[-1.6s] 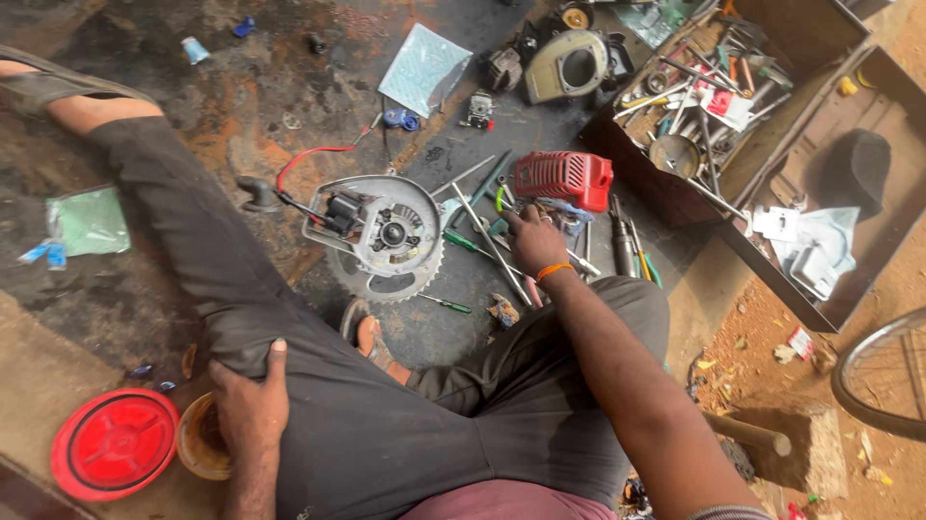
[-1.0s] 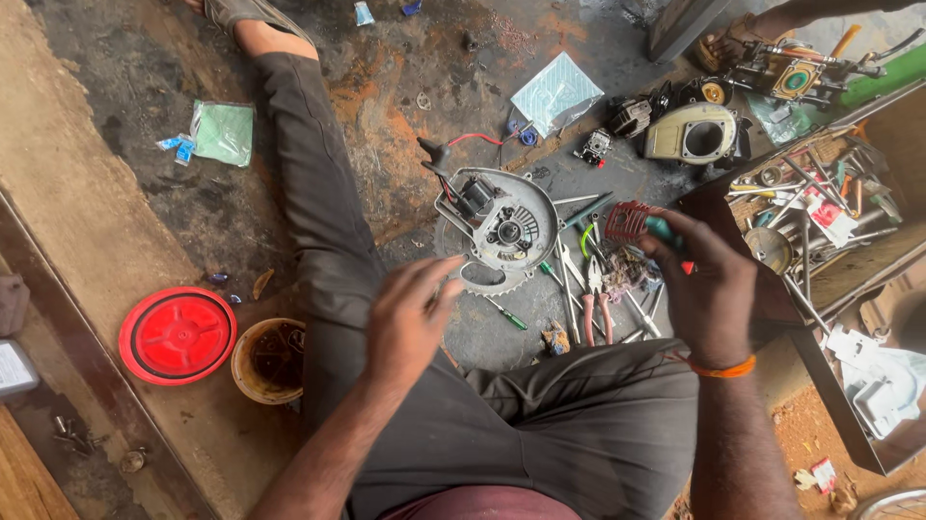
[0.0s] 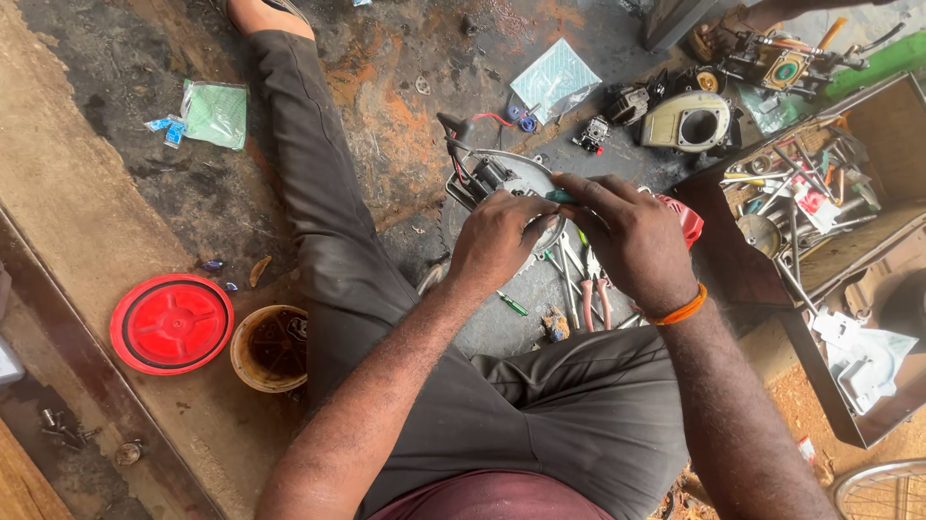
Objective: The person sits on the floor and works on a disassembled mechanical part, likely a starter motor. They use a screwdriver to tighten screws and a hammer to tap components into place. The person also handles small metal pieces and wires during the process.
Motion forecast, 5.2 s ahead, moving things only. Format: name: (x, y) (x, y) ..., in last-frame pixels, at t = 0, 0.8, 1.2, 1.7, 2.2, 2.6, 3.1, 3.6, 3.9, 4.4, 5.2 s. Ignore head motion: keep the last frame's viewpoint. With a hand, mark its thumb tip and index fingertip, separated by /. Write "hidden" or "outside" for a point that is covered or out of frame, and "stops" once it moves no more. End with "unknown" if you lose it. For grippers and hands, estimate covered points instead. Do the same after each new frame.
teal T-handle screwdriver: (561, 196) (578, 213) (581, 209) (566, 216) (578, 219) (580, 194) (567, 208) (579, 231) (582, 221) (586, 217) (581, 224)
left hand: (556, 224)/(550, 207) (545, 236)/(542, 211) (541, 233)/(544, 213) (535, 244)/(534, 228) (546, 241)/(545, 226) (548, 240)/(548, 224) (549, 238)/(548, 225) (548, 237)/(552, 221) (545, 236)/(554, 219) (543, 234)/(560, 207) (542, 232)/(558, 204)
right hand: (563, 213)/(558, 175) (556, 231)/(560, 218) (549, 227)/(560, 200) (546, 230)/(553, 215) (620, 251)/(546, 232) (625, 232)/(557, 218) (593, 239)/(548, 175) (566, 216)/(581, 184) (580, 205)/(578, 170) (582, 224)/(578, 152) (584, 234)/(584, 144)

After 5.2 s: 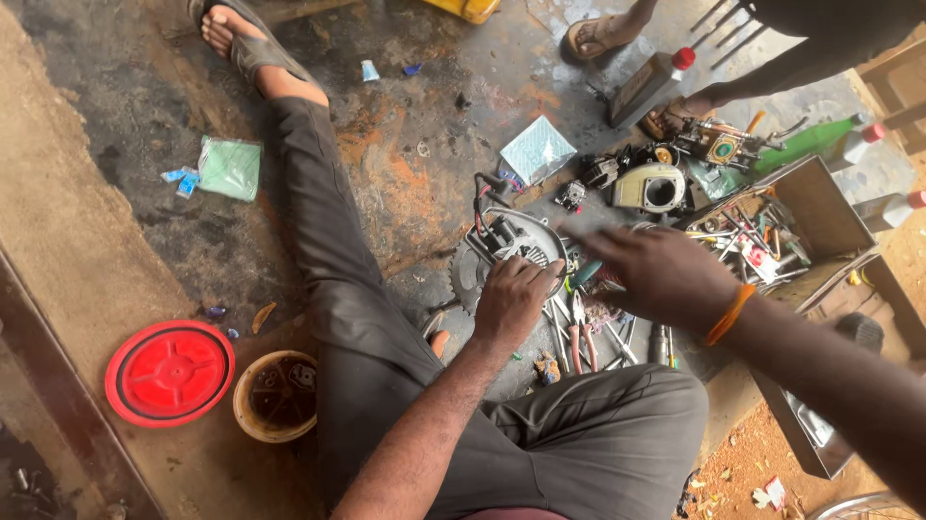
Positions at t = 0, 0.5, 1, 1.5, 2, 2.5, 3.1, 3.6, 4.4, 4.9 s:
right hand: (588, 280)/(585, 205) (580, 266)/(585, 225) (584, 273)/(584, 213) (582, 264)/(582, 236) (583, 284)/(581, 225) (584, 258)/(578, 228) (583, 284)/(573, 219) (578, 268)/(587, 229) (584, 255)/(588, 210) (581, 278)/(569, 212)

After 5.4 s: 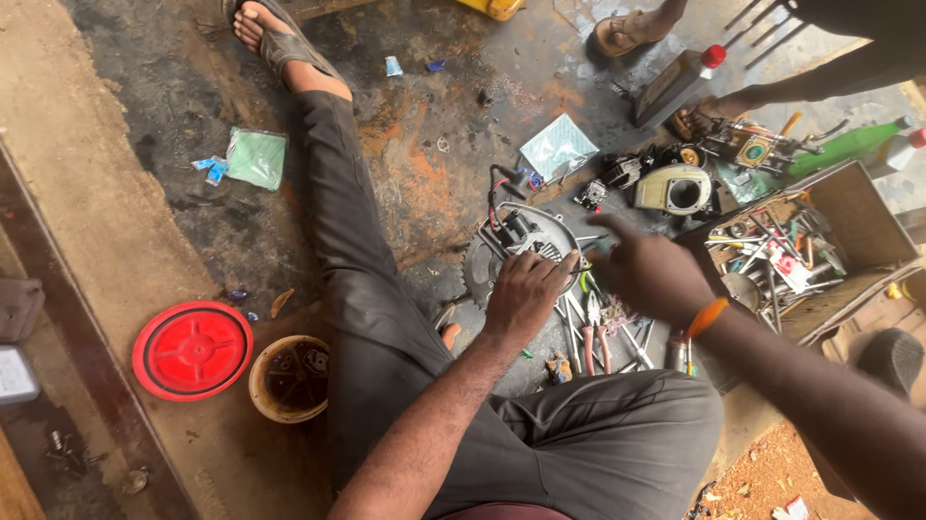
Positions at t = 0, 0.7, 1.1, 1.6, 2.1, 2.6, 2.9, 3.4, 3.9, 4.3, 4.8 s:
teal T-handle screwdriver: (593, 266) (595, 260) (584, 247) (575, 239) (576, 235) (563, 251) (563, 243) (570, 241) (565, 256) (563, 251) (557, 257)
left hand: (559, 275)/(576, 246) (573, 283)/(575, 246) (527, 278)/(509, 247) (529, 285)/(523, 254) (530, 286)/(523, 255) (535, 286)/(528, 254) (538, 273)/(531, 255) stops
right hand: (589, 268)/(587, 228) (584, 275)/(595, 246) (582, 265)/(591, 250) (580, 255)/(586, 235) (577, 254)/(585, 233) (586, 281)/(541, 246) (550, 265)/(546, 219) (569, 239)/(556, 180) (555, 259)/(549, 202) (556, 238)/(551, 199) (552, 238)/(554, 188)

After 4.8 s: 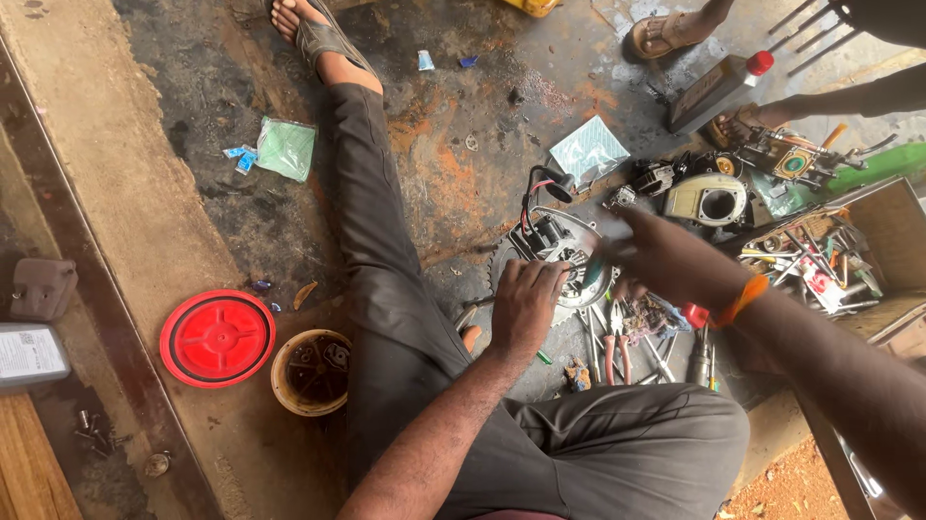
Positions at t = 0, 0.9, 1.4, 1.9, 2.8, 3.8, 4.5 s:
teal T-handle screwdriver: (593, 269) (595, 264) (597, 270) (600, 267) (600, 271) (574, 272) (589, 273)
left hand: (568, 275)/(565, 261) (567, 275)/(566, 260) (567, 276)/(567, 258) (566, 274)/(566, 257) (564, 274)/(565, 251) (555, 275)/(553, 252) (535, 250)/(528, 240)
right hand: (591, 249)/(594, 197) (586, 265)/(589, 223) (581, 250)/(593, 220) (590, 279)/(572, 229) (584, 287)/(566, 227) (582, 279)/(564, 242) (614, 289)/(558, 248)

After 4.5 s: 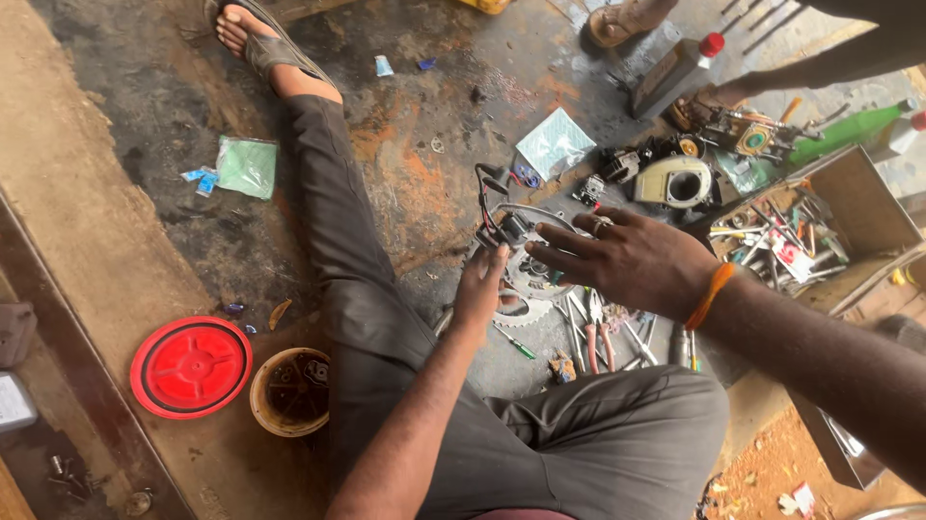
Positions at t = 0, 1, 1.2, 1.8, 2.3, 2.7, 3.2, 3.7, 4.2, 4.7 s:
teal T-handle screwdriver: (556, 269) (562, 280) (555, 276) (562, 278) (545, 292) (551, 277) (565, 272) (566, 260) (563, 273) (563, 277)
left hand: (505, 249)/(499, 239) (511, 277)/(506, 268) stops
right hand: (581, 283)/(522, 246) (550, 265)/(534, 224) (548, 286)/(542, 253) (546, 252)/(551, 231) (552, 259)/(551, 246) (579, 283)/(541, 250) (551, 274)/(550, 245) (549, 279)/(548, 244) (550, 261)/(549, 246) (552, 250)/(546, 241)

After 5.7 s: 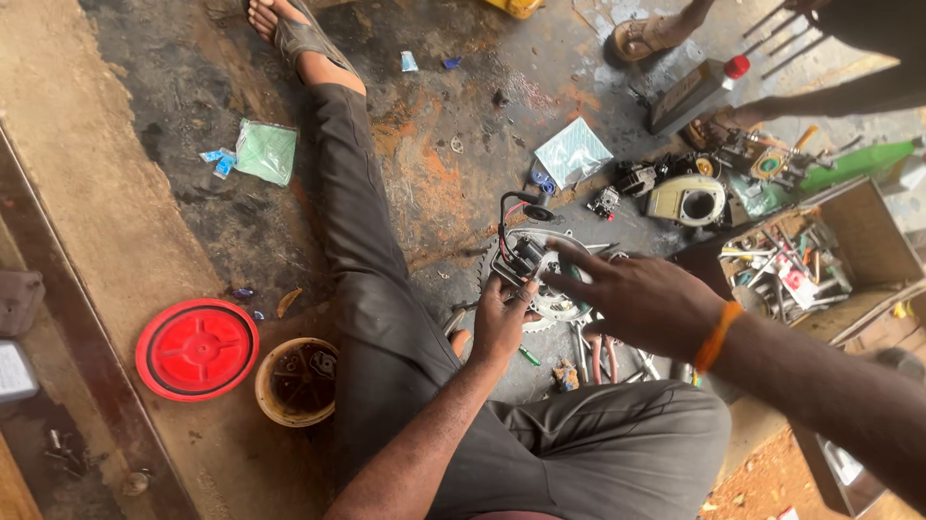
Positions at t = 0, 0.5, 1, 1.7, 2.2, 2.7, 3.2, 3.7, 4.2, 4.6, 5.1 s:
teal T-handle screwdriver: (576, 277) (585, 284) (583, 279) (577, 276) (572, 276) (599, 260) (613, 241) (612, 243) (581, 240) (606, 236) (597, 245)
left hand: (533, 283)/(525, 274) (533, 285)/(525, 276) (535, 283)/(527, 276) (535, 282)/(528, 273) (533, 282)/(526, 274) (534, 283)/(527, 275) (519, 299)/(508, 303) (525, 303)/(515, 304) (563, 274)/(554, 257) (573, 263)/(565, 247) (565, 263)/(573, 249)
right hand: (585, 318)/(547, 263) (569, 281)/(553, 209) (579, 307)/(569, 245) (584, 295)/(565, 255) (577, 296)/(556, 242) (591, 273)/(597, 260) (608, 255)/(614, 238) (607, 257)/(613, 240) (587, 266)/(569, 225) (592, 245)/(599, 207) (594, 268)/(585, 241)

